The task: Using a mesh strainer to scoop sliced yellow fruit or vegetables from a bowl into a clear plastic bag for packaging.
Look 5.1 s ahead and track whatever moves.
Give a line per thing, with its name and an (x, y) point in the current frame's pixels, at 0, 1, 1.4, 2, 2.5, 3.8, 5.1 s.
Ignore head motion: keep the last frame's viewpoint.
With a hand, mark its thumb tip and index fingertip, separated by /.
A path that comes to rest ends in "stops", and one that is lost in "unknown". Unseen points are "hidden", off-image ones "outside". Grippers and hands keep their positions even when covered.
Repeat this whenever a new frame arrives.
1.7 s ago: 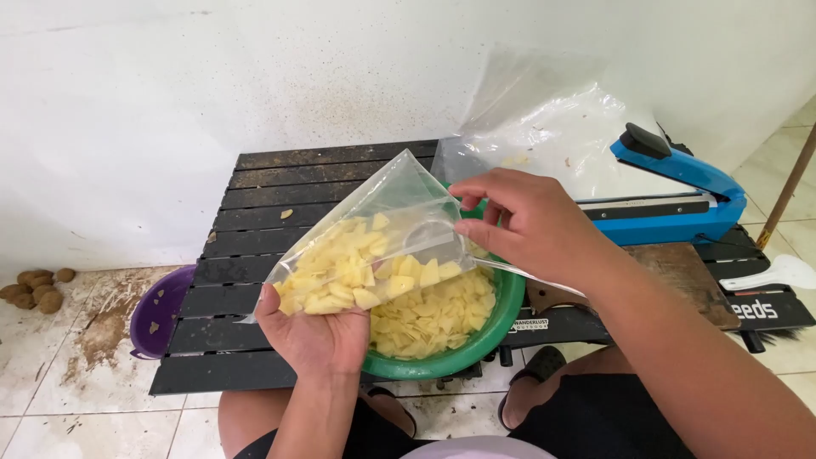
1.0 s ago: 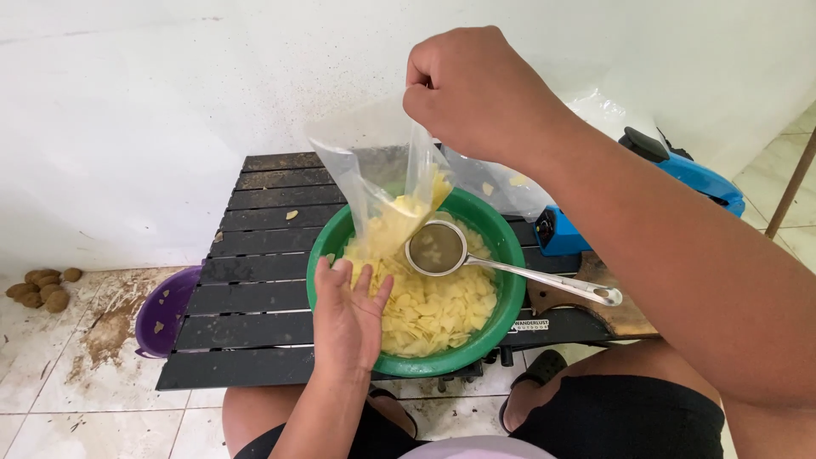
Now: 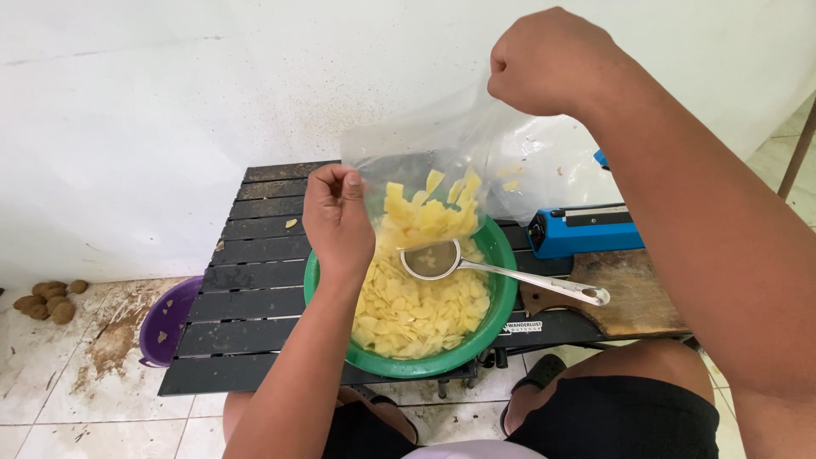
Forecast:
clear plastic bag of yellow slices: (423, 179) (398, 172) (413, 199) (423, 197) (420, 197) (344, 231) (339, 258)
left hand: (350, 174)/(354, 177) (329, 173)/(315, 172) (400, 203)/(382, 180) (413, 197)/(396, 191) (394, 195)/(380, 189) (261, 284)/(293, 217) (252, 300)/(273, 245)
right hand: (517, 78)/(516, 103) (443, 165)/(446, 166) (437, 161)/(429, 171) (459, 180)/(454, 169) (443, 192)/(444, 181) (448, 244)/(456, 204) (420, 243)/(404, 216)

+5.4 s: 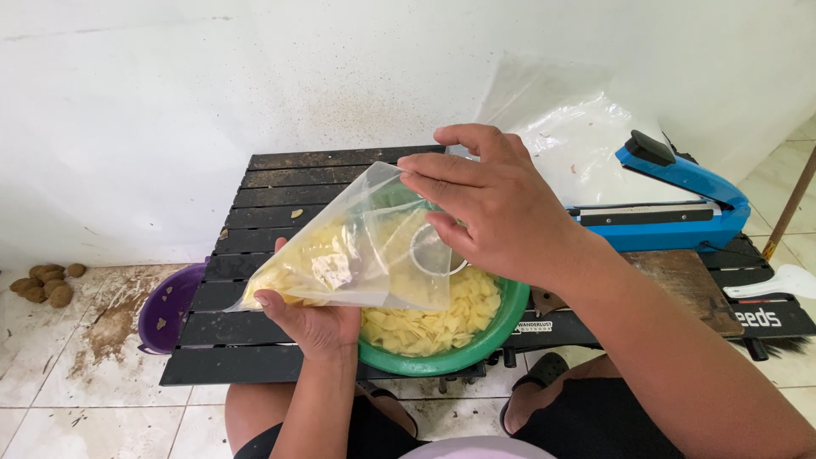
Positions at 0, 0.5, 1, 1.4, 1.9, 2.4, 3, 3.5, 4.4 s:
clear plastic bag of yellow slices: (357, 249) (346, 266) (350, 256) (354, 240) (363, 231) (355, 249) (329, 246) (331, 250) (334, 255)
metal mesh strainer: (449, 255) (449, 255) (449, 255) (449, 255) (449, 255) (449, 255) (484, 261) (470, 283) (499, 244)
left hand: (262, 298)/(284, 242) (254, 319)/(238, 260) (259, 317)/(266, 244) (273, 293)/(315, 223) (277, 293)/(338, 211) (252, 309)/(295, 219) (240, 308)/(285, 229) (236, 307)/(283, 236) (243, 305)/(286, 236)
right hand: (430, 214)/(406, 176) (459, 242)/(460, 210) (403, 187)/(402, 197) (323, 125)/(314, 133) (322, 114)/(312, 131) (463, 201)/(450, 179) (566, 306)/(560, 298) (569, 327)/(550, 307) (571, 295)/(564, 280)

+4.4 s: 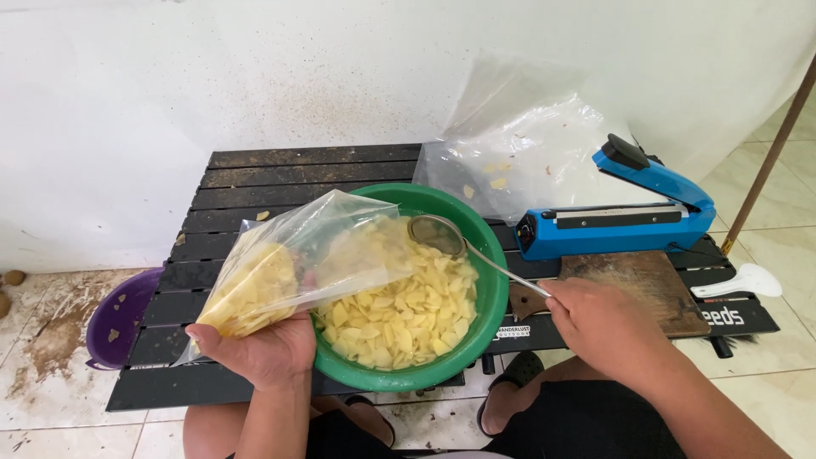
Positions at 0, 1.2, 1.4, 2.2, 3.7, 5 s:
metal mesh strainer: (477, 252) (475, 267) (465, 273) (467, 274) (471, 266) (480, 261)
right hand: (550, 302)/(541, 285) (543, 315)/(536, 301) (536, 314)/(528, 299) (538, 327)/(526, 296) (546, 325)/(534, 298) (554, 321)/(544, 290)

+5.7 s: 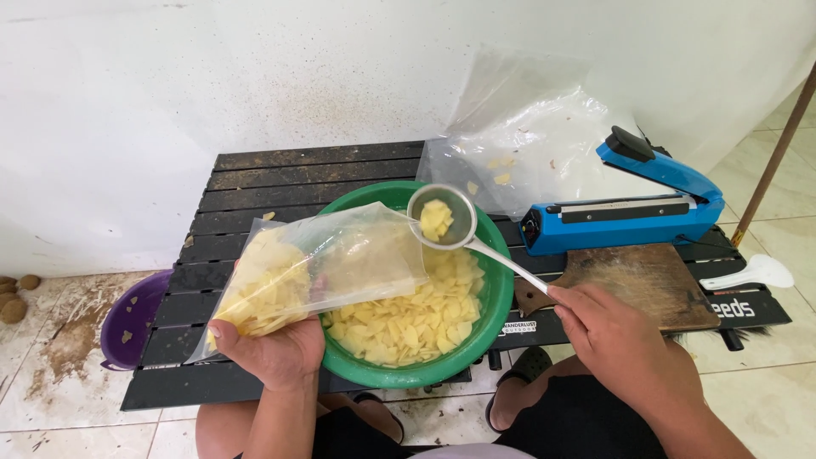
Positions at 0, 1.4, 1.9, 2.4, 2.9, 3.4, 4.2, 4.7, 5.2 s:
metal mesh strainer: (483, 249) (476, 269) (473, 250) (480, 250) (483, 264) (486, 259) (487, 258) (484, 250) (483, 238)
right hand: (559, 315)/(550, 288) (548, 324)/(538, 300) (552, 316)/(544, 294) (556, 313)/(553, 287) (561, 321)/(552, 298) (561, 320)/(553, 295) (562, 321)/(553, 290) stops

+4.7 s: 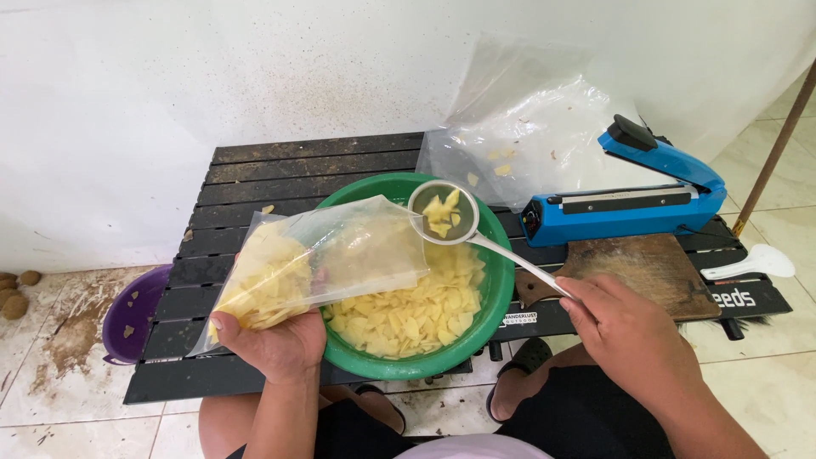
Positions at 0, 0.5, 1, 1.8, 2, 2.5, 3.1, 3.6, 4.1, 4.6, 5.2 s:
metal mesh strainer: (486, 242) (485, 230) (483, 236) (478, 261) (478, 264) (473, 268) (482, 251) (483, 258) (490, 239) (495, 217) (484, 255)
right hand: (566, 307)/(558, 278) (567, 307)/(556, 278) (563, 306)/(562, 276) (560, 321)/(556, 291) (556, 322)/(551, 292) (553, 323)/(543, 293) (558, 313)/(550, 284) (559, 318)/(551, 287) (567, 307)/(560, 275) (573, 298)/(568, 265) (559, 314)/(551, 285)

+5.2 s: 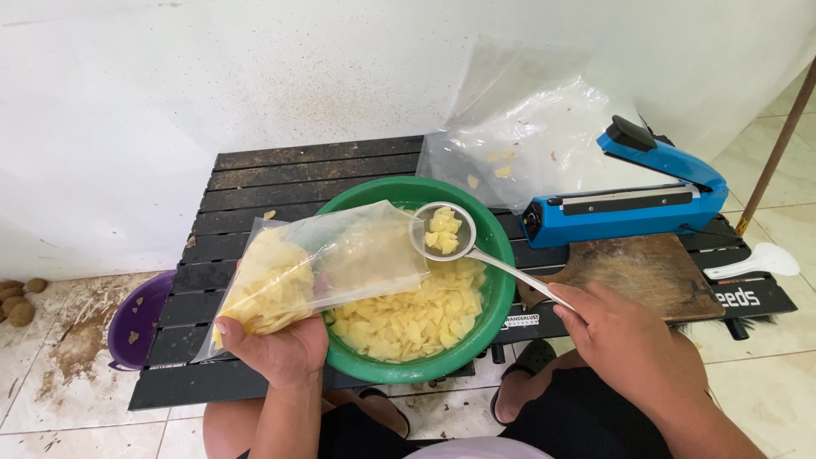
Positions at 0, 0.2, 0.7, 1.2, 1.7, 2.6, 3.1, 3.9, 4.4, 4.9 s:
metal mesh strainer: (485, 256) (487, 243) (481, 250) (497, 213) (483, 247) (489, 233) (486, 235) (477, 254) (485, 241) (485, 232)
right hand: (560, 314)/(551, 286) (564, 308)/(557, 277) (558, 313)/(549, 284) (578, 292)/(571, 259) (560, 310)/(549, 278) (568, 298)/(560, 268) (565, 301)/(555, 270) (554, 309)/(545, 281) (556, 299)/(549, 273) (561, 294)/(556, 268)

